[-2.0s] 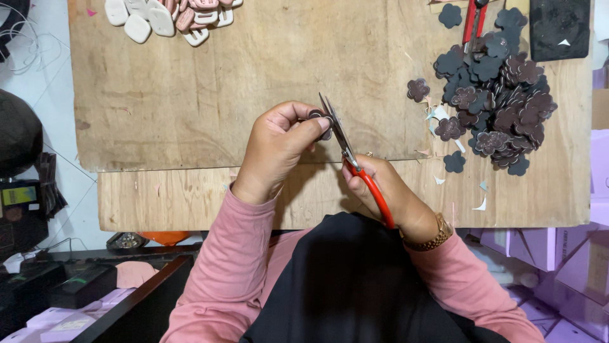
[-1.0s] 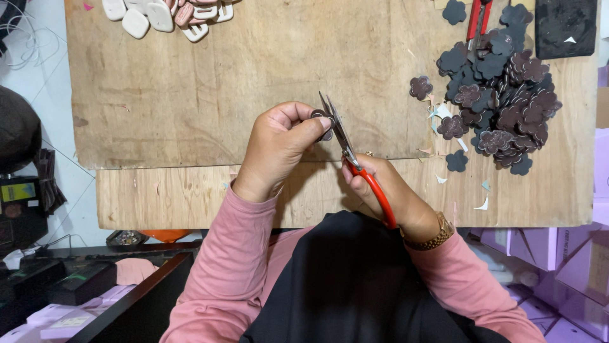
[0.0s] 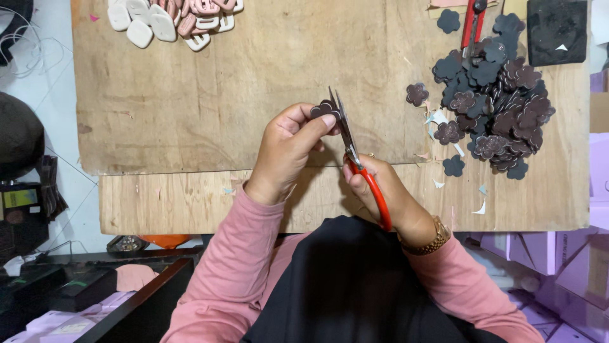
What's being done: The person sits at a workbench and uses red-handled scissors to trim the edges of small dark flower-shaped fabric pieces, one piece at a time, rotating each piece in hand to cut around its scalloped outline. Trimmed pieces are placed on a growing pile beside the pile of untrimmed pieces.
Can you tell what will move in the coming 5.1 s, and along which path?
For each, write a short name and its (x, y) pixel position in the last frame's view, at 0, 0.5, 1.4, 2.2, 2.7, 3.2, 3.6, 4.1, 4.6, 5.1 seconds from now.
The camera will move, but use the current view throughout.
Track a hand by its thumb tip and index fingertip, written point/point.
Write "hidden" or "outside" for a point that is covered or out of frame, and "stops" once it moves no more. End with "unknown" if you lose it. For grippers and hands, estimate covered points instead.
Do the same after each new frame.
right hand: (352, 180)/(351, 184) (355, 183)/(342, 176) (353, 176)/(344, 176) (351, 178)/(347, 179) stops

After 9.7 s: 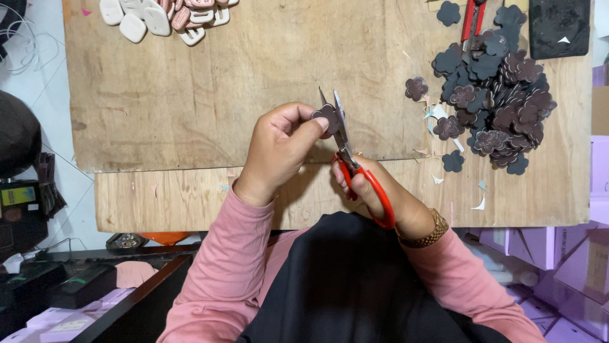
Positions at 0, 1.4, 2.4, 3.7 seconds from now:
dark brown flower-shaped fabric piece: (326, 120) (330, 124) (334, 130) (337, 132)
left hand: (322, 122)/(325, 127) (329, 129)/(329, 121) (334, 130)/(332, 126) (334, 131)/(333, 129)
right hand: (356, 180)/(342, 186) (352, 190)/(335, 178) (360, 186)/(333, 171) (363, 191)/(339, 182)

